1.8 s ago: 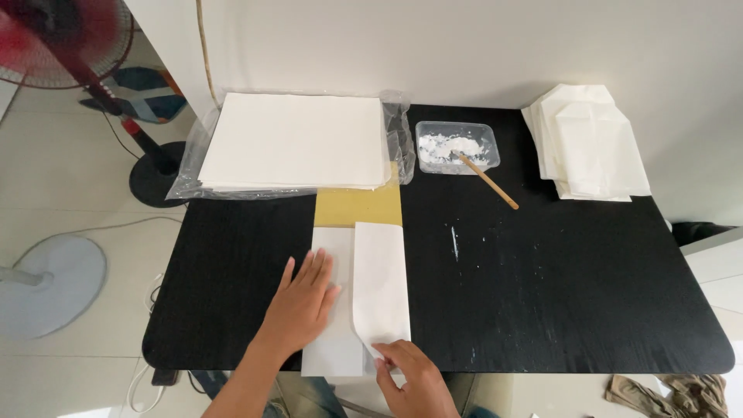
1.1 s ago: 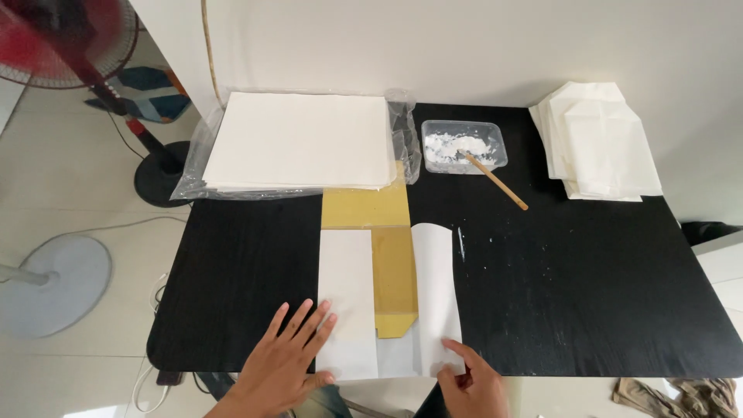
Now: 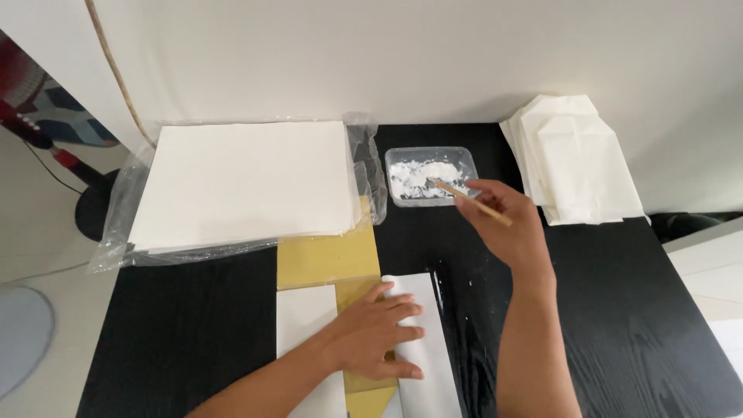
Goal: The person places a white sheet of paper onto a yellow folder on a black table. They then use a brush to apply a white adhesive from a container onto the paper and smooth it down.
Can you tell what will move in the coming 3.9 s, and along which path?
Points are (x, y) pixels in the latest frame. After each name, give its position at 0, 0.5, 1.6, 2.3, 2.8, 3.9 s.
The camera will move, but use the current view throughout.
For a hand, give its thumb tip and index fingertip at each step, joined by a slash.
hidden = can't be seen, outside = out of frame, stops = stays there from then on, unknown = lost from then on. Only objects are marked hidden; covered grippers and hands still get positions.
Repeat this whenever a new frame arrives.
folded white paper sheet: (371, 360) (369, 328) (367, 316) (366, 313) (366, 329) (361, 373)
wooden-handled brush: (471, 201) (511, 159) (469, 157) (476, 152) (498, 146) (490, 368)
left hand: (418, 377)/(421, 335) (406, 348)/(419, 339) (410, 335)/(423, 316) (410, 329)/(422, 306) (397, 344)/(415, 335) (416, 358)/(419, 311)
right hand: (460, 202)/(463, 190) (490, 152)/(479, 157) (446, 155)/(442, 164) (456, 149)/(451, 163) (473, 138)/(462, 155) (452, 345)/(454, 330)

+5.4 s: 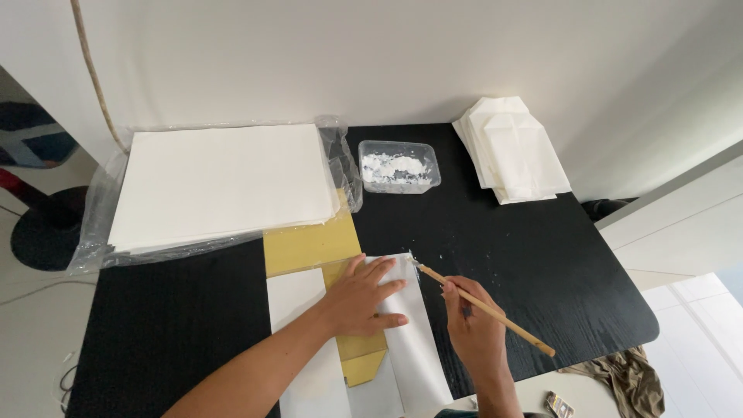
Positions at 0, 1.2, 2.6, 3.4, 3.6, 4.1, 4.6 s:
wooden-handled brush: (481, 307) (488, 318) (476, 318) (492, 313) (479, 310) (483, 307) (496, 323)
right hand: (446, 287)/(446, 278) (452, 297)/(454, 285) (448, 299)/(439, 296) (461, 302)/(450, 303) (451, 293)/(439, 289) (454, 293)/(444, 287) (459, 302)/(450, 300)

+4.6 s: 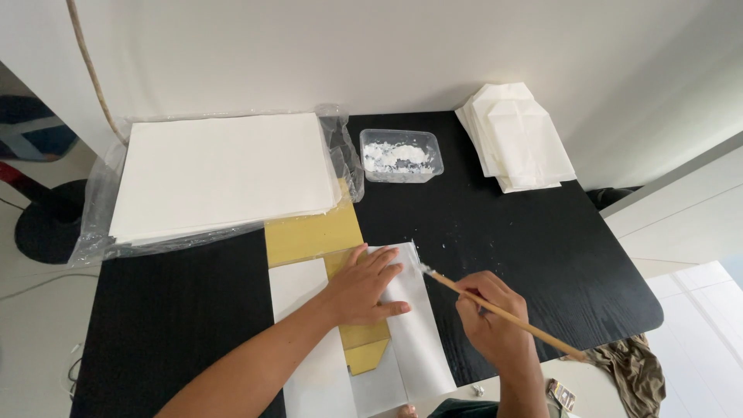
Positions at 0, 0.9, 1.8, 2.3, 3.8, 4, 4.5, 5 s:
wooden-handled brush: (500, 312) (472, 297) (509, 319) (497, 327) (511, 357) (522, 364) (522, 392) (522, 381)
right hand: (463, 292)/(453, 289) (447, 281)/(436, 272) (470, 302)/(458, 302) (460, 308)/(456, 304) (471, 329)/(464, 333) (481, 337)/(471, 344) (483, 364)/(466, 356) (481, 348)/(473, 345)

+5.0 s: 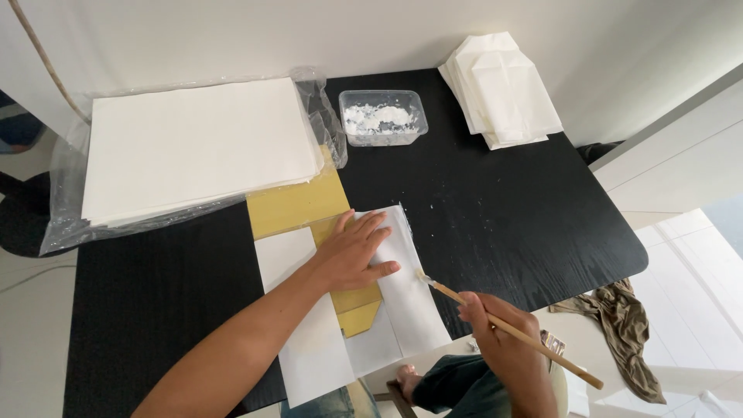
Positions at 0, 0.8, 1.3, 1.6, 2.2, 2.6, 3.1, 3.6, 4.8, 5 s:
wooden-handled brush: (507, 329) (513, 345) (511, 345) (518, 357) (561, 378) (535, 355) (543, 366) (570, 338) (409, 88) (405, 85)
right hand: (466, 301)/(459, 299) (470, 320)/(457, 311) (465, 318)/(455, 303) (467, 330)/(456, 325) (496, 367)/(491, 373) (474, 329)/(476, 311) (479, 351)/(477, 349) (499, 309)/(502, 294) (379, 93)/(379, 99) (377, 92)/(376, 99)

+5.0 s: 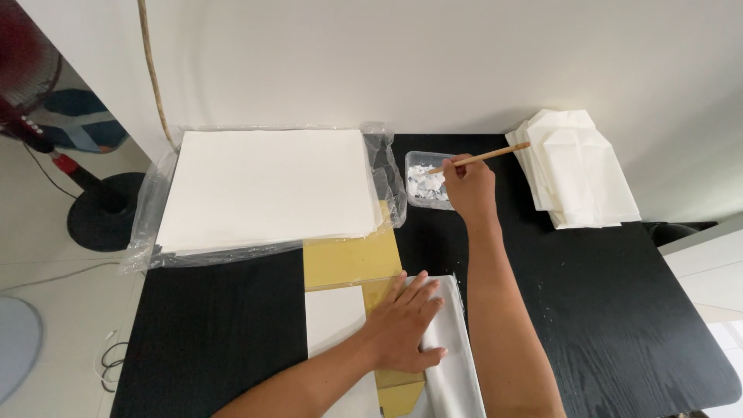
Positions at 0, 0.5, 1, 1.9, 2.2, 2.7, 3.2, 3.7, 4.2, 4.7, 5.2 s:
wooden-handled brush: (476, 159) (473, 161) (539, 210) (534, 218) (477, 196) (481, 196) (487, 202) (582, 340) outside outside outside
right hand: (446, 162)/(443, 167) (446, 162)/(443, 167) (498, 200)/(493, 193) (496, 202)/(496, 198) (450, 186)/(447, 188) (452, 187)/(448, 189) (465, 189)/(460, 187) (550, 328)/(552, 314) outside outside outside

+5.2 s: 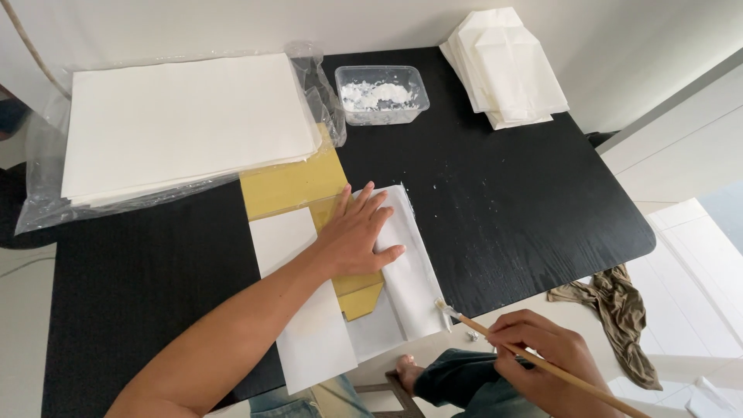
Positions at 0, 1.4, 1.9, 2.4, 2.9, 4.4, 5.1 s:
wooden-handled brush: (542, 365) (576, 375) (532, 339) (551, 369) (527, 315) (514, 294) (529, 319)
right hand: (494, 352)/(485, 343) (508, 362)/(500, 348) (477, 311)/(469, 301) (498, 351)/(486, 348) (472, 291)/(466, 273) (464, 271)/(458, 255) (469, 306)/(461, 306)

